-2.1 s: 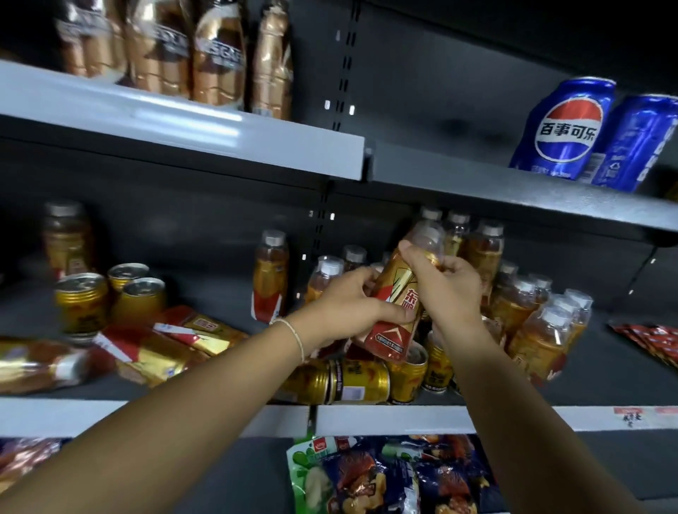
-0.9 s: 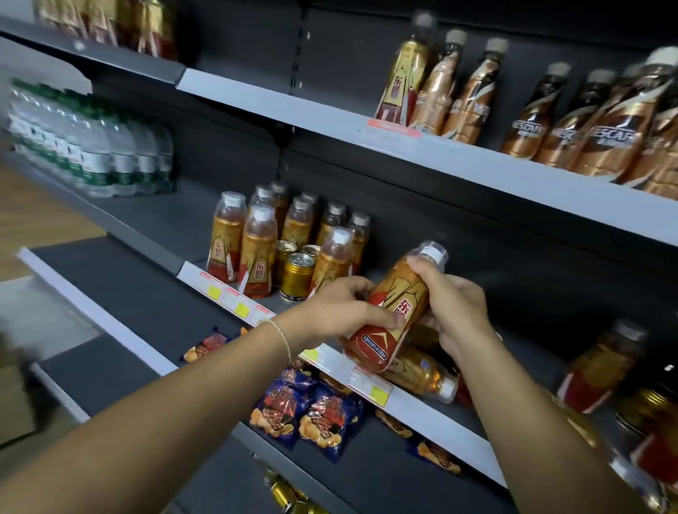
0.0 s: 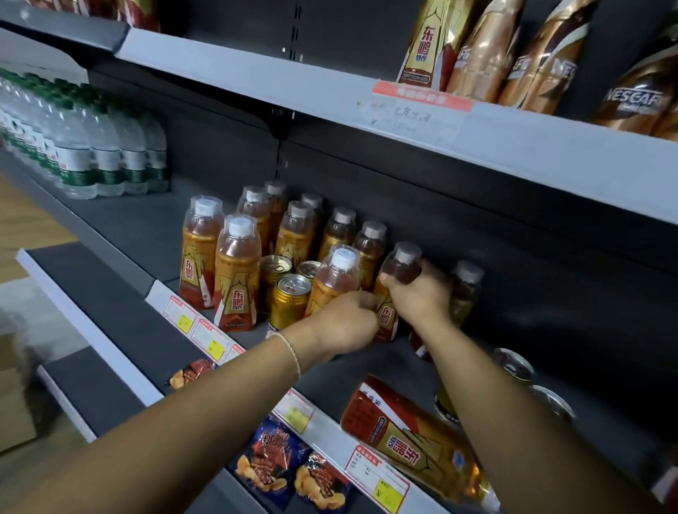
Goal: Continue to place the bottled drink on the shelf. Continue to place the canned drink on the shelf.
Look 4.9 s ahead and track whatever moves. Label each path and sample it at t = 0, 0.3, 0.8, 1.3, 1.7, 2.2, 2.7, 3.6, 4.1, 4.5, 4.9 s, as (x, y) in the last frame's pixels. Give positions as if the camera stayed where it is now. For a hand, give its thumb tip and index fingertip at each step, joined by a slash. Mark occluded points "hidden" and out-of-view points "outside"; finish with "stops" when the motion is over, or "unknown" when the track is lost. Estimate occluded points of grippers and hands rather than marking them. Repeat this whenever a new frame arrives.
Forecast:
amber drink bottle with gold and red label: (334, 286) (334, 286) (334, 286) (332, 300) (352, 290) (355, 285) (355, 285) (355, 285) (355, 285) hidden hidden
gold Red Bull can: (290, 301) (290, 301) (290, 301) (290, 301) (290, 301) (293, 298) (298, 308) (521, 411) outside hidden hidden
left hand: (368, 325)/(388, 313) (356, 317)/(376, 310) (294, 303)/(305, 312) (275, 322)/(278, 317) (271, 324)/(279, 316) (266, 341)/(276, 297) (270, 344)/(284, 307) outside/(533, 473) outside unknown
right hand: (384, 271)/(404, 269) (384, 263)/(405, 268) (386, 259)/(401, 260) (309, 304)/(344, 290) (331, 292)/(367, 285) (273, 290)/(289, 278) (276, 295)/(294, 288) (556, 393)/(549, 402) unknown

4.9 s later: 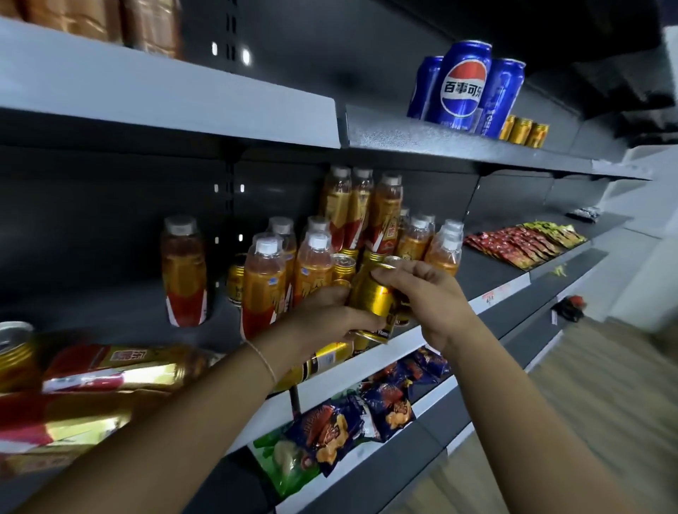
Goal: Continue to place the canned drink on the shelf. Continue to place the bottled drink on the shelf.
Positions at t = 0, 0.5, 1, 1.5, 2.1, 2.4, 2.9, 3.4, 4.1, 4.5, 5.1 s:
gold Red Bull can: (375, 297) (408, 283) (416, 305) (391, 302) (378, 286) (376, 284) (376, 288) (379, 284) (384, 278) hidden hidden
amber drink bottle with gold and red label: (442, 261) (442, 261) (442, 261) (442, 261) (442, 261) (442, 261) (442, 261) (445, 272) (442, 267) (429, 252) (222, 339)
left hand: (386, 324)/(384, 306) (407, 309)/(393, 282) (398, 331)/(389, 278) (399, 330)/(377, 271) (386, 325)/(359, 296) (382, 328)/(357, 297) (386, 317)/(362, 282) (418, 286)/(415, 260) (418, 278)/(421, 247) (406, 237)/(404, 238) (206, 270)/(196, 307)
right hand: (374, 276)/(377, 273) (399, 279)/(401, 264) (398, 301)/(406, 276) (379, 307)/(383, 285) (370, 293)/(377, 289) (368, 290)/(373, 285) (378, 285)/(368, 278) (441, 271)/(459, 261) (436, 276)/(448, 259) (439, 234)/(426, 237) (215, 316)/(209, 313)

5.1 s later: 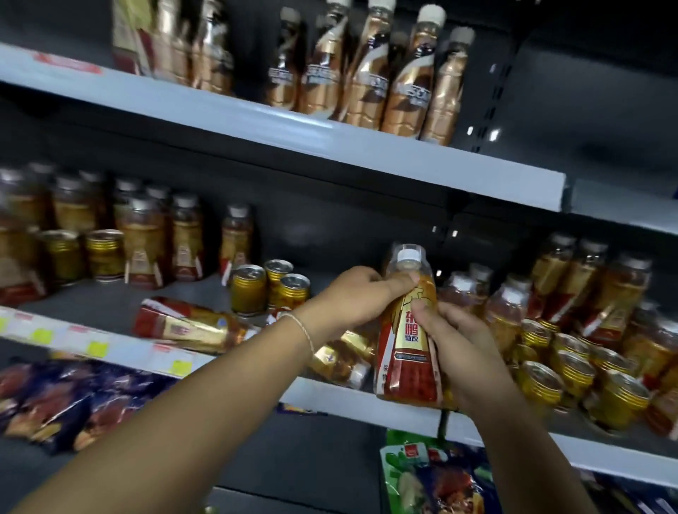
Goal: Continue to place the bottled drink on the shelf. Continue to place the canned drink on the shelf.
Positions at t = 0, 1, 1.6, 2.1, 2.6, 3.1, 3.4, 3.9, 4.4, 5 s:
amber drink bottle with gold and red label: (409, 326) (152, 265) (164, 247) (171, 253) (166, 250) (168, 245) stops
gold Red Bull can: (105, 254) (105, 254) (105, 254) (105, 254) (105, 254) (105, 254) (117, 257) (107, 257) (106, 244) (266, 292)
left hand: (417, 274)/(401, 297) (153, 204)/(161, 231) (119, 246)/(123, 252) (113, 262)/(124, 259) (99, 261)/(110, 244) (66, 273)/(68, 239) (61, 280)/(63, 245) (64, 295)/(71, 264) (92, 265)/(81, 233) (249, 329)/(256, 304)
right hand: (413, 306)/(407, 305) (134, 244)/(151, 247) (141, 251)/(165, 228) (155, 261)/(172, 235) (151, 246)/(194, 224) (87, 243)/(91, 227) (87, 247)/(100, 231) (68, 248)/(93, 220) (56, 217)/(100, 198) (234, 283)/(256, 283)

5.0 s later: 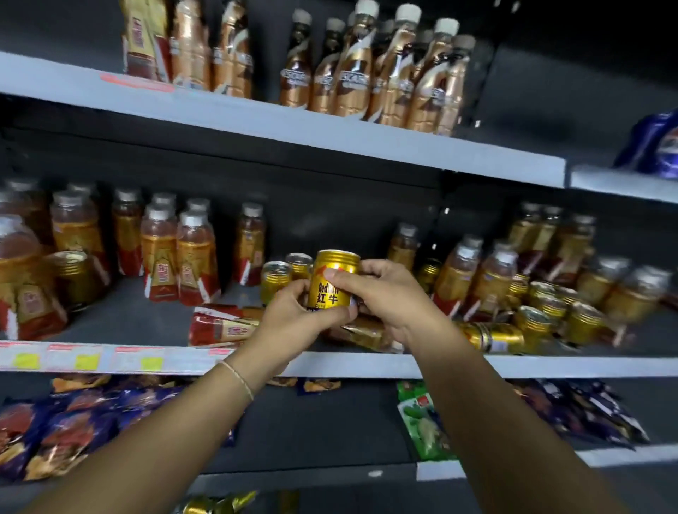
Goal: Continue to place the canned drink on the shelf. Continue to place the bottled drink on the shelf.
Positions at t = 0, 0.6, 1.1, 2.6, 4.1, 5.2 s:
gold Red Bull can: (334, 282) (527, 313) (581, 323) (558, 327) (560, 323) hidden
amber drink bottle with gold and red label: (634, 304) (634, 304) (634, 304) (634, 304) (631, 308) (548, 295)
left hand: (356, 312)/(338, 293) (544, 347)/(530, 329) (600, 350)/(587, 325) (541, 313)/(541, 304) (619, 312)/(619, 290) (558, 254)/(533, 262)
right hand: (325, 277)/(335, 274) (522, 296)/(522, 300) (575, 320)/(578, 312) (549, 332)/(553, 314) (617, 315)/(633, 305) (557, 286)/(551, 278)

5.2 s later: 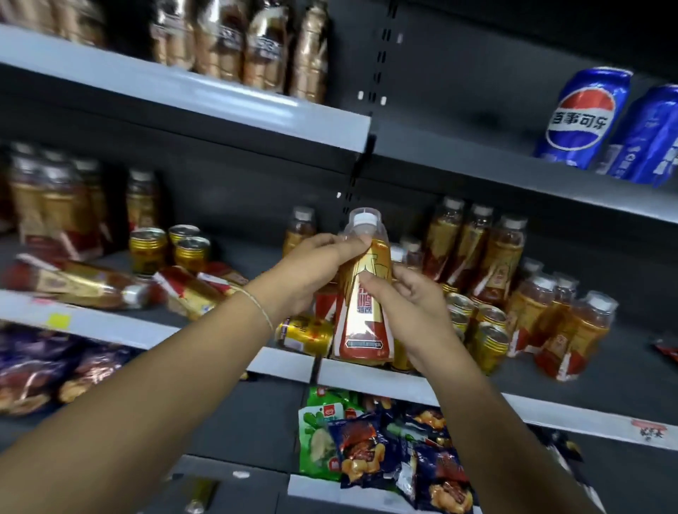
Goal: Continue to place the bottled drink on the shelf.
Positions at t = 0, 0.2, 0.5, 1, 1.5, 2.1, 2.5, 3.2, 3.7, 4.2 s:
amber drink bottle with gold and red label: (364, 288) (271, 287) (104, 286) outside outside outside outside outside outside outside
left hand: (372, 238)/(362, 249) (279, 236)/(270, 244) (110, 224)/(107, 236) outside outside outside outside outside outside outside
right hand: (362, 276)/(366, 267) (268, 275)/(271, 268) (81, 282)/(104, 270) outside outside outside outside/(6, 207) outside outside/(1, 207) outside

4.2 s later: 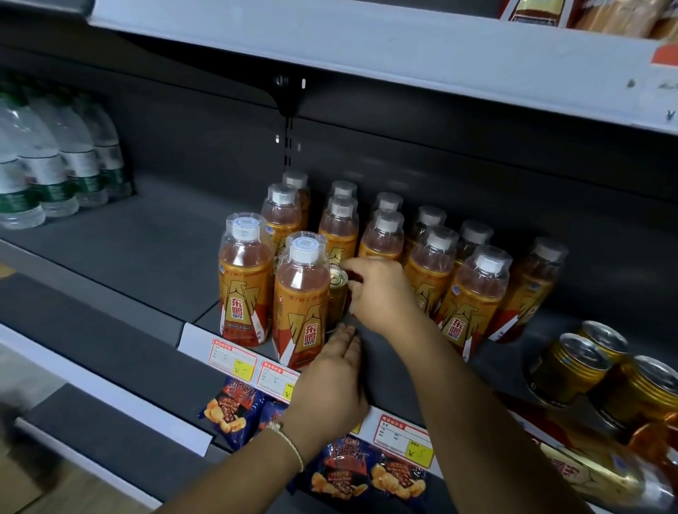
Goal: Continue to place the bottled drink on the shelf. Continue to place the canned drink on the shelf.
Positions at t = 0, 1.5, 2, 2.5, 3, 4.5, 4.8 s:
gold Red Bull can: (337, 294) (383, 318) (503, 356) outside hidden outside outside
left hand: (359, 371)/(360, 316) (369, 378)/(359, 350) (543, 417)/(501, 356) outside unknown
right hand: (355, 283)/(338, 265) (358, 315)/(403, 266) (504, 328)/(540, 293) outside unknown

